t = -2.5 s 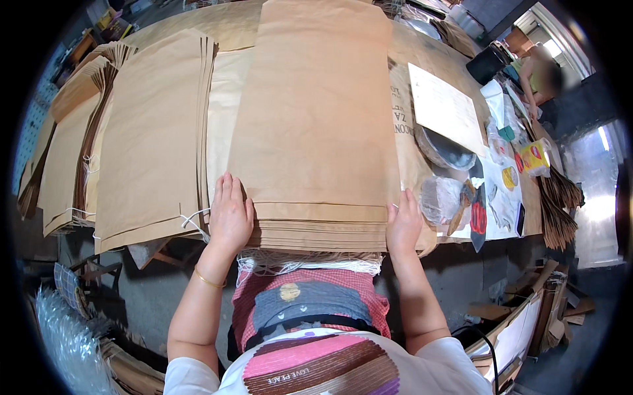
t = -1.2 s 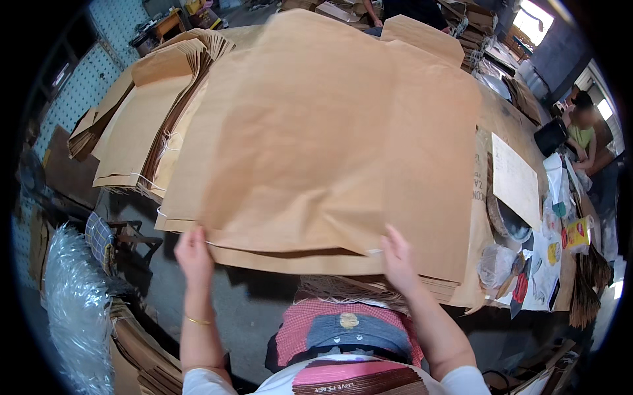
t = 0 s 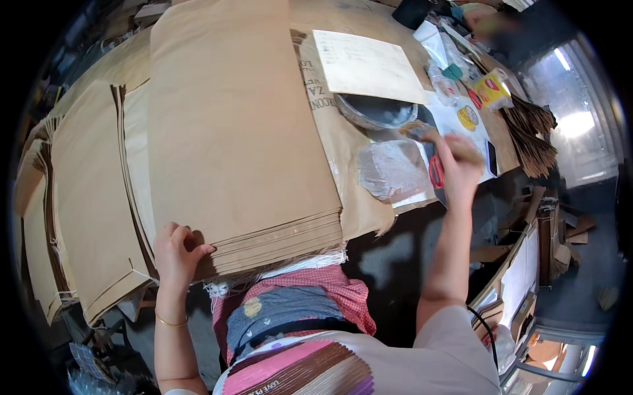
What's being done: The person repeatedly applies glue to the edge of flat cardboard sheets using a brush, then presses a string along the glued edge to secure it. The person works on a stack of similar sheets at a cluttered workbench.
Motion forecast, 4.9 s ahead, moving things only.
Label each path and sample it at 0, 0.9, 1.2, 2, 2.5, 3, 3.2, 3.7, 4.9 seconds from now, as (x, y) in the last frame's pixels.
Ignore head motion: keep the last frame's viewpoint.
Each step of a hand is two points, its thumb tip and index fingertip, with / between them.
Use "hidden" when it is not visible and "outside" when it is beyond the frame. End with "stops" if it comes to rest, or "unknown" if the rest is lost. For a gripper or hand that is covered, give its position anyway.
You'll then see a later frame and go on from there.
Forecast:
wooden-handled glue brush: (445, 142) (422, 101) (324, 166) (215, 218) (312, 181) (409, 172) stops
flat brown paper bag: (235, 128) (235, 128) (235, 128) (235, 128) (235, 128) (235, 128) (235, 128) (235, 128) (219, 148)
white string: hidden hidden (248, 296) (211, 272) (206, 270) (239, 318) (222, 312) (253, 212) (246, 217)
left hand: (208, 251)/(192, 242) (232, 297)/(233, 297) (240, 304)/(238, 306) (194, 273)/(192, 266) (190, 267)/(186, 268) (218, 329)/(213, 329) (178, 313)/(176, 314) (174, 235)/(173, 236) (198, 254)/(193, 233)
right hand: (436, 141)/(439, 138) (422, 90)/(430, 104) (354, 164)/(353, 152) (213, 219)/(218, 216) (310, 174)/(320, 177) (349, 233)/(341, 217) (283, 305)/(274, 303) (330, 195)/(330, 193) (318, 202)/(318, 197)

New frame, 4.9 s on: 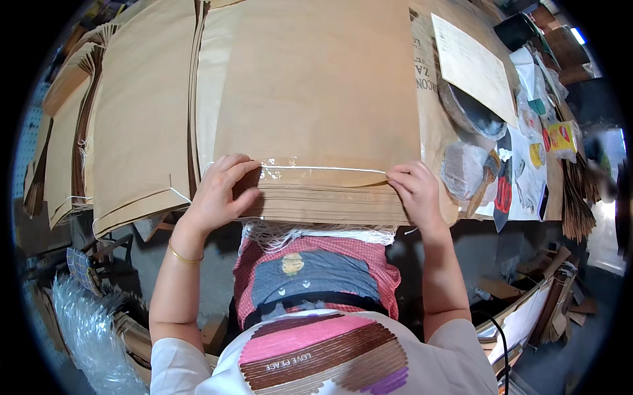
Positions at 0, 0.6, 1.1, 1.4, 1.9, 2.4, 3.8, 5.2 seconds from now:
wooden-handled glue brush: (485, 181) (485, 181) (485, 181) (485, 181) (485, 181) (488, 181) (389, 166) (483, 178)
flat brown paper bag: (318, 87) (317, 82) (328, 76) (303, 79) (134, 111) (145, 112) stops
white string: hidden hidden hidden hidden hidden hidden (268, 217) (261, 251)
left hand: (254, 192)/(256, 167) (283, 176)/(279, 148) (248, 165)/(227, 138) (218, 169)/(218, 168) (91, 212)/(95, 219) (160, 217)/(155, 217) (247, 209)/(247, 201) (249, 260)/(244, 258)
right hand: (397, 177)/(398, 173) (346, 171)/(359, 138) (406, 167)/(421, 153) (416, 179)/(415, 159) (201, 165)/(201, 160) (482, 197)/(480, 177) (379, 156)/(390, 166) (472, 196)/(472, 177)

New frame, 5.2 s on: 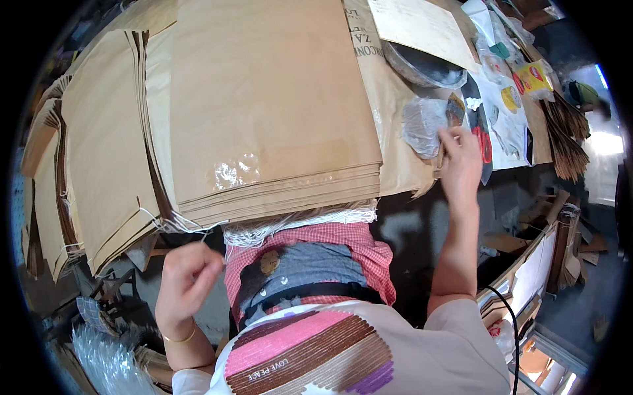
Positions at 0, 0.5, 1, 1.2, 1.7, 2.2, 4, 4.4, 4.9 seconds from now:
wooden-handled glue brush: (449, 130) (449, 128) (449, 128) (449, 128) (449, 128) (449, 128) (454, 126) (477, 83) (464, 68)
flat brown paper bag: (269, 87) (269, 87) (269, 87) (265, 84) (259, 76) (258, 79) (104, 148) stops
white string: (228, 255) (275, 183) (287, 158) (294, 157) hidden hidden hidden hidden hidden
left hand: (217, 265)/(214, 265) (174, 210)/(176, 204) (196, 178)/(196, 171) (203, 191)/(210, 174) (207, 177)/(199, 174) (254, 195)/(227, 154) (239, 253)/(237, 250) (251, 243)/(252, 240) (251, 255)/(250, 255)
right hand: (442, 152)/(436, 132) (376, 171)/(368, 164) (368, 152)/(376, 146) (368, 148)/(375, 137) (350, 138)/(355, 139) (279, 187)/(288, 142) (467, 158)/(455, 130) (475, 84)/(479, 85) (462, 55)/(467, 70)

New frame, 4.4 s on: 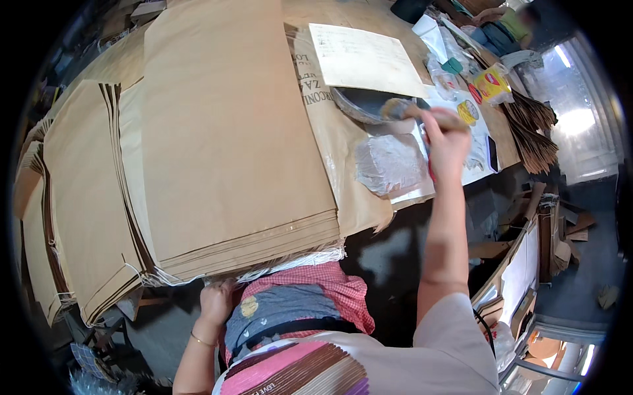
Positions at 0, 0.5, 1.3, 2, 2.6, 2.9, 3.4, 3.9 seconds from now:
wooden-handled glue brush: (423, 114) (411, 100) (204, 239) (252, 206) (407, 152) (401, 169) stops
white string: hidden hidden hidden (207, 274) (204, 278) (231, 325) (248, 215) (253, 213)
left hand: (232, 290)/(232, 287) (232, 301)/(230, 301) (216, 311)/(213, 308) (194, 276)/(190, 268) (186, 277)/(184, 277) (213, 344)/(210, 341) (169, 243)/(168, 241) (176, 234)/(173, 233)
right hand: (422, 114)/(427, 114) (409, 88)/(416, 101) (219, 238)/(212, 226) (254, 203)/(261, 200) (407, 156)/(406, 144) (328, 253)/(314, 238) (332, 197)/(328, 193) (326, 197)/(336, 193)

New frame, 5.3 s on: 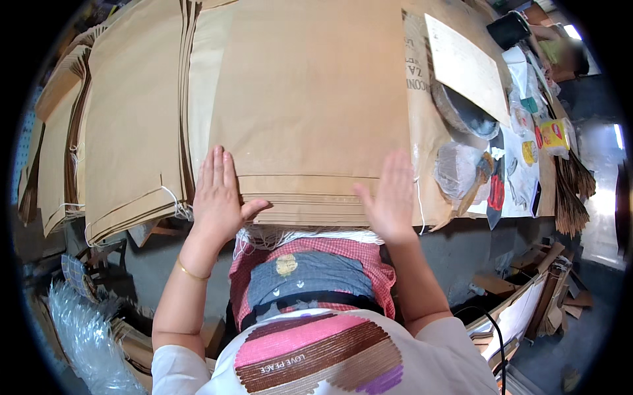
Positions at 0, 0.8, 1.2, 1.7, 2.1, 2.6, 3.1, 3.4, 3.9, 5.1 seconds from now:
wooden-handled glue brush: (478, 182) (478, 182) (478, 182) (480, 182) (497, 209) (295, 165) (381, 169) (396, 166) (383, 172) (476, 174)
flat brown paper bag: (312, 87) (241, 86) (123, 119) (131, 115) stops
white string: hidden hidden hidden hidden hidden hidden (260, 226) (254, 224) (247, 226) (325, 181)
left hand: (259, 193)/(226, 152) (146, 218)/(153, 225) (87, 219)/(90, 226) (232, 253)/(232, 251) (272, 246)/(274, 241) (238, 243)/(237, 233) (236, 214)/(239, 199) (236, 210)/(236, 202) (237, 208)/(235, 203) (217, 184)/(217, 182)
right hand: (356, 184)/(391, 153) (349, 167)/(350, 148) (189, 188)/(190, 166) (479, 201)/(477, 178) (497, 200)/(499, 202) (285, 155)/(286, 155) (373, 155)/(385, 170) (375, 148)/(381, 164) (369, 165)/(373, 168) (415, 191)/(411, 184)

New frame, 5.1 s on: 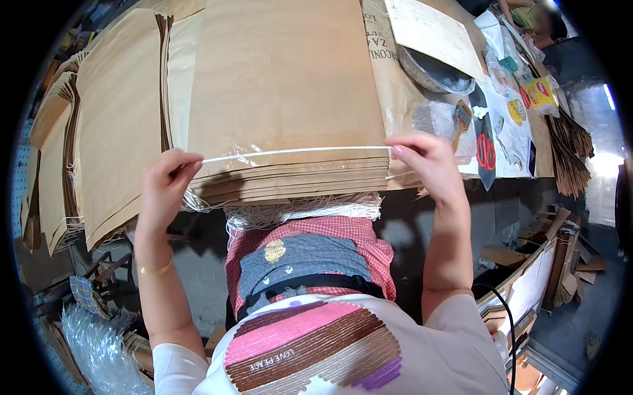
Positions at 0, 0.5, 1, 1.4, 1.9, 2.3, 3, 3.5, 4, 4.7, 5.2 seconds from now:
wooden-handled glue brush: (458, 128) (458, 128) (458, 128) (458, 128) (458, 128) (458, 128) (458, 128) (458, 128) (458, 128) (480, 83) (475, 79)
flat brown paper bag: (285, 77) (285, 77) (285, 77) (287, 81) (279, 72) (280, 74) (278, 58) (120, 119) (116, 116) stops
white string: (297, 150) (298, 146) (309, 147) (308, 147) hidden hidden hidden hidden hidden hidden hidden
left hand: (198, 167)/(198, 165) (214, 159)/(212, 155) (221, 168)/(233, 154) (222, 169)/(232, 157) (221, 166)/(217, 153) (272, 179)/(255, 136) (202, 159)/(195, 158) (88, 230)/(95, 234) (107, 206)/(101, 201) (195, 158)/(185, 139) (258, 228)/(259, 224)
right hand: (393, 152)/(388, 146) (380, 143)/(385, 142) (375, 150)/(391, 150) (374, 152)/(390, 150) (359, 136)/(363, 135) (292, 165)/(297, 129) (406, 141)/(402, 123) (212, 151)/(210, 130) (376, 156)/(366, 145) (475, 80)/(476, 85) (469, 68)/(473, 81)

